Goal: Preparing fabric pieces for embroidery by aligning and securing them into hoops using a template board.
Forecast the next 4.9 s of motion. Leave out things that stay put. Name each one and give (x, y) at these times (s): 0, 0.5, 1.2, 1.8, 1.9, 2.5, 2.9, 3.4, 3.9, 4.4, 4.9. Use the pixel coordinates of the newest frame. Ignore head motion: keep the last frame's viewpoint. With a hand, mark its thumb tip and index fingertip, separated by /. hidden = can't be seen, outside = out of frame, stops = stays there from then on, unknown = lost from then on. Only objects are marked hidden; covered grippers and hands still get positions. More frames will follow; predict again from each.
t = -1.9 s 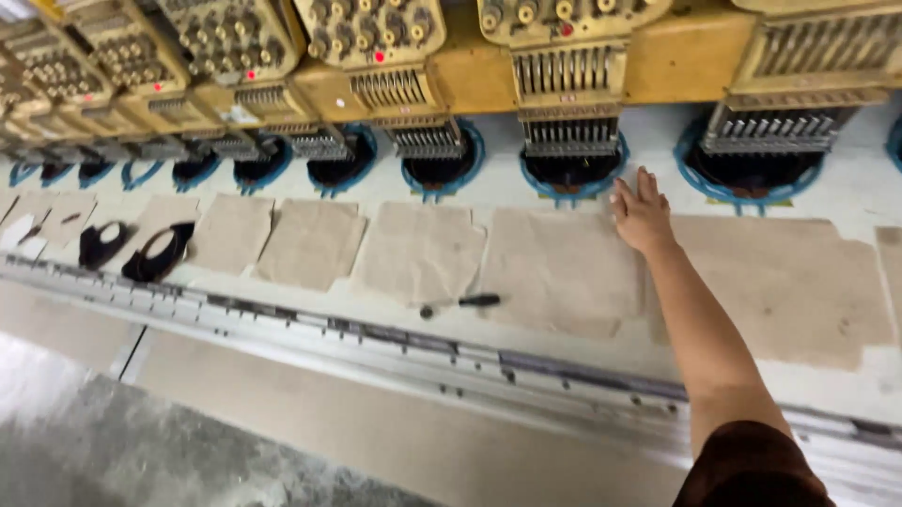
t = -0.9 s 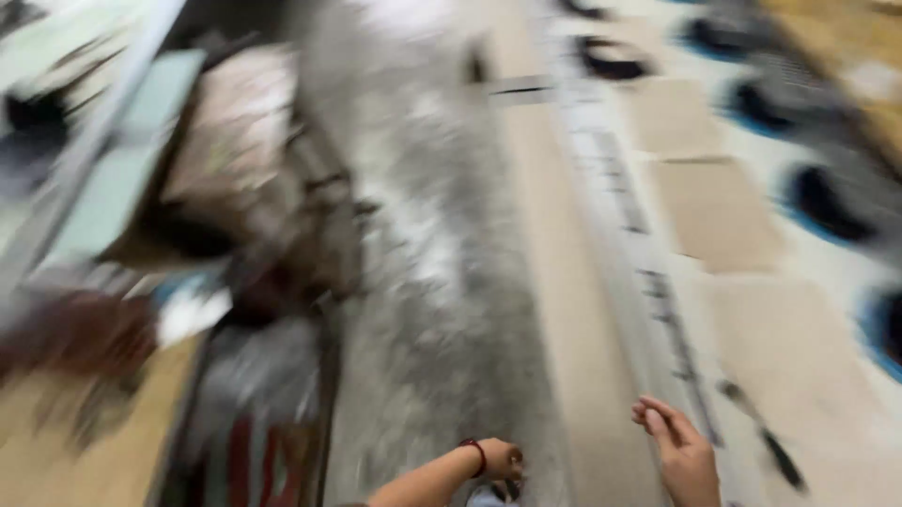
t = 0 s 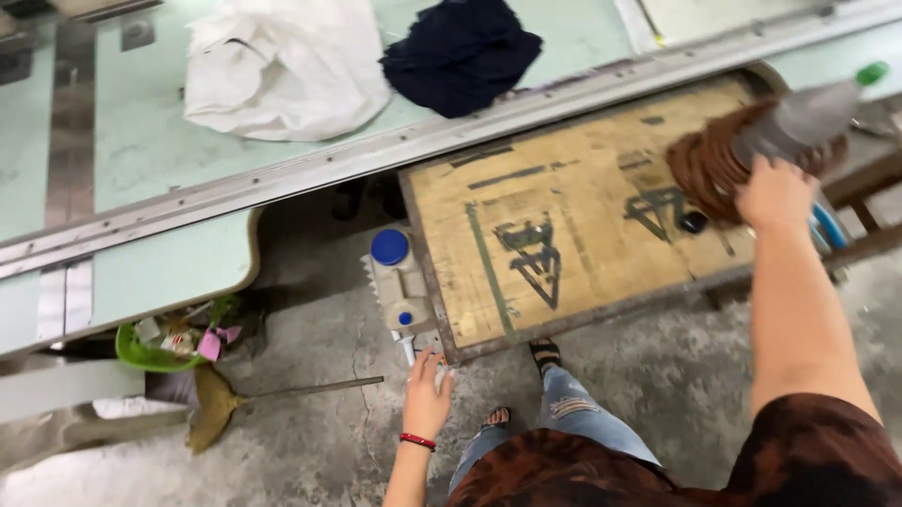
brown outer hoop ring: hidden hidden (557, 261) (537, 245) (539, 243) stops
brown inner hoop ring: hidden hidden (553, 268) (619, 192) (634, 196) stops
brown outer hoop ring: hidden hidden (553, 268) (622, 194) (634, 198) stops
curved navy fabric piece: hidden hidden hidden hidden hidden hidden hidden (482, 33) (567, 88) (540, 195) (550, 244)
left hand: (449, 372)/(444, 354) (463, 297)/(458, 287) (525, 262)/(523, 260) (515, 269)/(513, 264) (519, 266)/(494, 260) (527, 265)/(497, 242) (526, 262)/(497, 238) (486, 45)/(471, 29) (554, 100)/(559, 99) (514, 219)/(529, 217) (515, 268)/(519, 236)
right hand: (738, 186)/(758, 161) (825, 131)/(816, 124) (592, 245)/(580, 237) (658, 178)/(645, 155) (663, 160)/(661, 146) (576, 230)/(564, 206) (579, 230)/(566, 207) (607, 226)/(594, 212) (623, 182)/(636, 121) (572, 209)/(547, 213) (568, 257)/(547, 257)

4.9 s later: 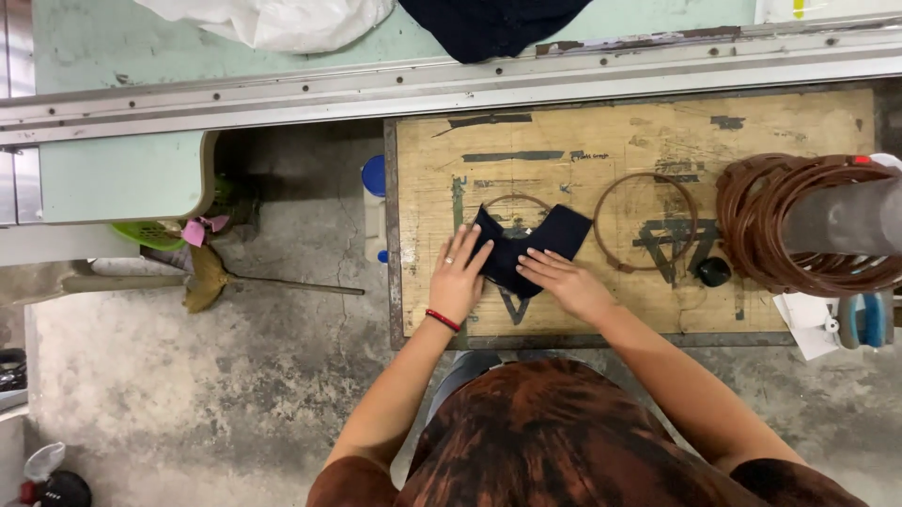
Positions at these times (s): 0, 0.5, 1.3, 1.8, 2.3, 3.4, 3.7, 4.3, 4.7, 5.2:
brown inner hoop ring: (645, 221) (645, 221) (645, 221) (645, 221) (651, 225) (525, 230) (516, 231) (518, 237) stops
left hand: (481, 270)/(492, 239) (480, 297)/(511, 254) (485, 286)/(514, 254) (497, 288)/(516, 256) (484, 267)/(484, 228) (474, 255)/(470, 218) (466, 243)/(468, 213) (498, 223)/(487, 203) (491, 226)/(484, 202) (502, 227)/(481, 194)
right hand: (541, 277)/(519, 269) (555, 269)/(523, 261) (548, 270)/(522, 264) (603, 262)/(606, 224) (603, 250)/(613, 250) (547, 282)/(534, 272) (530, 267)/(528, 242) (530, 219)/(546, 194) (524, 225)/(540, 197) (515, 229)/(538, 189)

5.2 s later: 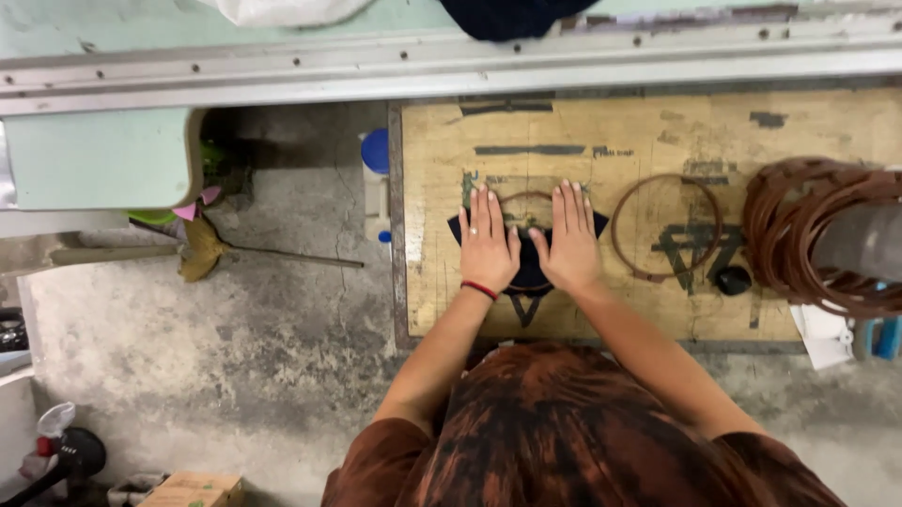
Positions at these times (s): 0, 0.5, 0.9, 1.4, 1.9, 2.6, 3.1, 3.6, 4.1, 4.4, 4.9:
brown outer hoop ring: (528, 239) (528, 239) (528, 239) (528, 239) (528, 239) (528, 245) (527, 243) (526, 244) (550, 274) (660, 465) outside
brown inner hoop ring: (528, 241) (527, 239) (528, 243) (529, 236) (528, 239) (530, 248) (529, 246) (527, 249) (563, 290) outside outside
curved navy fabric piece: (527, 262) (527, 262) (527, 262) (527, 262) (527, 262) (527, 260) (531, 260) (526, 258) (546, 289) (668, 466) outside
left hand: (514, 227)/(494, 192) (504, 223)/(503, 196) (514, 224)/(502, 192) (526, 232)/(517, 197) (513, 239)/(528, 208) (524, 289)/(518, 288) (508, 306)/(524, 282) (504, 307)/(521, 284) (502, 319)/(521, 310) (645, 408)/(671, 401) outside
right hand: (528, 229)/(555, 188) (544, 221)/(554, 191) (540, 224)/(550, 193) (535, 224)/(546, 189) (540, 228)/(536, 198) (529, 293)/(532, 288) (557, 275)/(553, 281) (548, 282)/(542, 279) (558, 336)/(552, 334) (694, 497)/(697, 492) outside

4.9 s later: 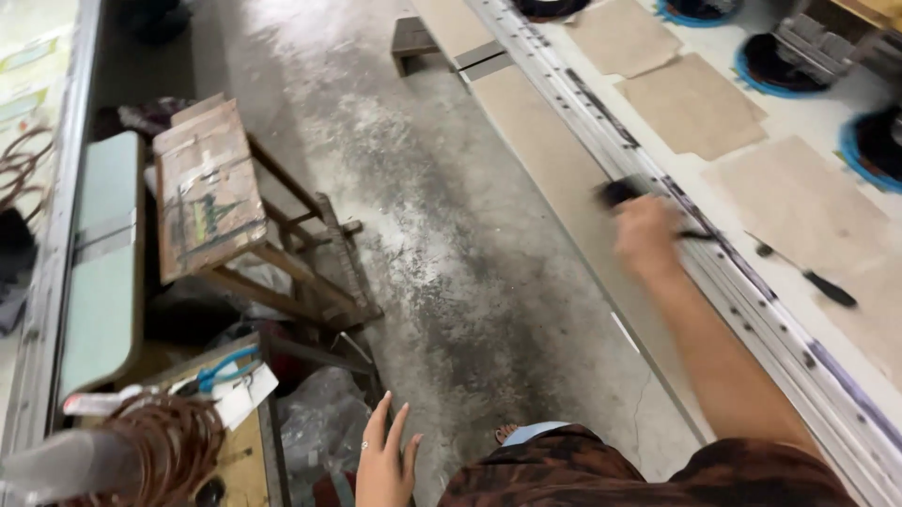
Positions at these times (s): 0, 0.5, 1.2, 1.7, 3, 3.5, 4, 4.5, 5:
brown inner hoop ring: hidden hidden (7, 450) outside outside outside stops
left hand: (421, 436)/(409, 403) outside outside outside outside outside outside outside outside
right hand: (625, 223)/(620, 214) (341, 361)/(329, 351) (48, 498)/(60, 482) outside outside outside outside outside outside

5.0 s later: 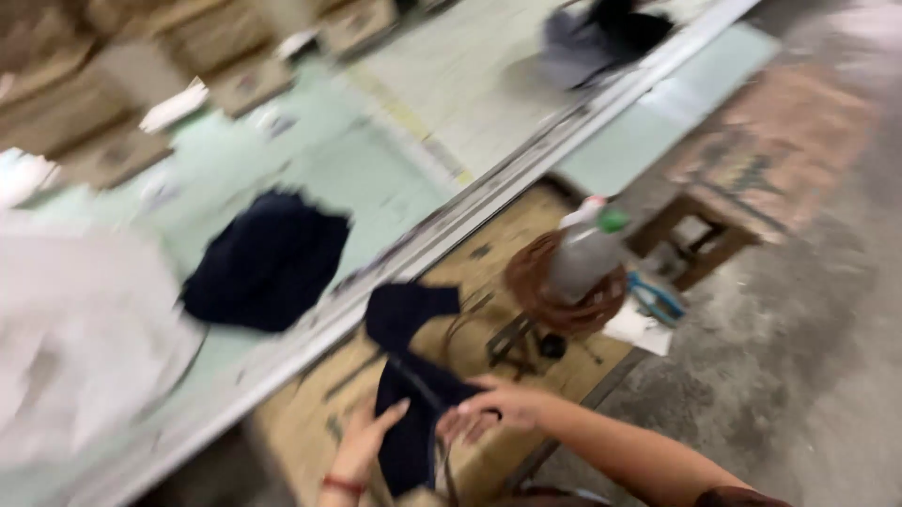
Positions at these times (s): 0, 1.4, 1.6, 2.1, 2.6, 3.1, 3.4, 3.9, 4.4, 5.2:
brown inner hoop ring: (482, 338) (482, 338) (482, 338) (482, 338) (483, 341) (402, 426) stops
curved navy fabric piece: (411, 420) (415, 448) stops
left hand: (407, 404)/(410, 394) (407, 472)/(414, 451) (407, 472)/(412, 450) (405, 474)/(412, 445) (390, 475)/(363, 447) (386, 478)/(359, 448) (368, 436)/(352, 417) (385, 427)/(358, 414) (383, 422)/(351, 408) (389, 434)/(364, 408)
right hand: (461, 412)/(449, 406) (444, 440)/(417, 444) (444, 438)/(416, 442) (454, 435)/(420, 435) (488, 386)/(489, 376) (440, 456)/(427, 449) (409, 391)/(402, 368) (400, 408)/(394, 381) (394, 413)/(387, 379) (402, 413)/(385, 389)

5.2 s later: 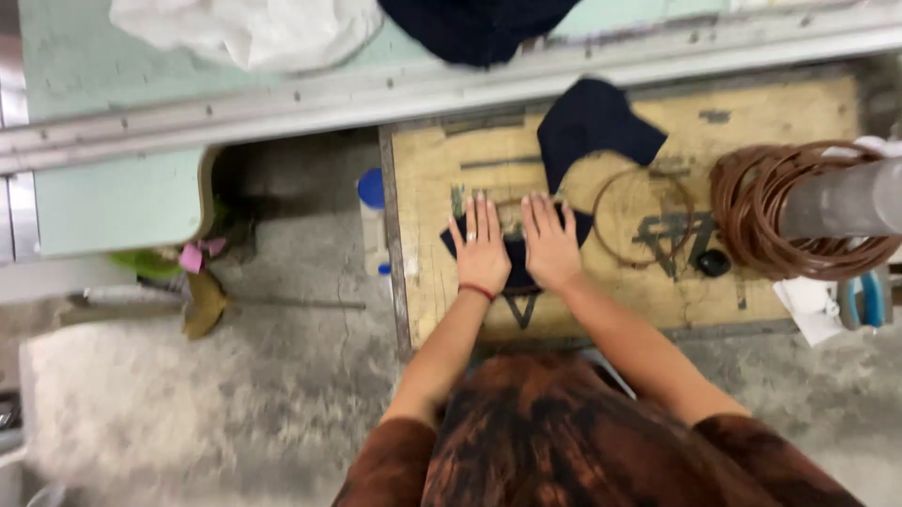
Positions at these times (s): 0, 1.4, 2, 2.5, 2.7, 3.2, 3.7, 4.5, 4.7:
brown outer hoop ring: (516, 241) outside hidden hidden hidden hidden hidden hidden hidden
brown inner hoop ring: (516, 241) outside hidden hidden hidden hidden hidden hidden hidden
curved navy fabric piece: (517, 262) outside hidden hidden hidden hidden hidden hidden hidden
brown round embroidery hoop: hidden hidden hidden (874, 212) (674, 140) (492, 247) stops
left hand: (498, 239)/(492, 202) (673, 460)/(686, 439) (503, 348)/(506, 323) (454, 292)/(453, 267) (402, 251)/(447, 227) (467, 276)/(446, 254) (469, 271)/(448, 233) (470, 285)/(462, 215) (471, 266)/(462, 215)
right hand: (523, 230)/(522, 198) outside (806, 298)/(825, 278) (859, 240)/(857, 207) (725, 231)/(665, 209) (525, 256)/(527, 218) (524, 251)/(534, 214) (535, 250)/(537, 219) (533, 251)/(535, 216)

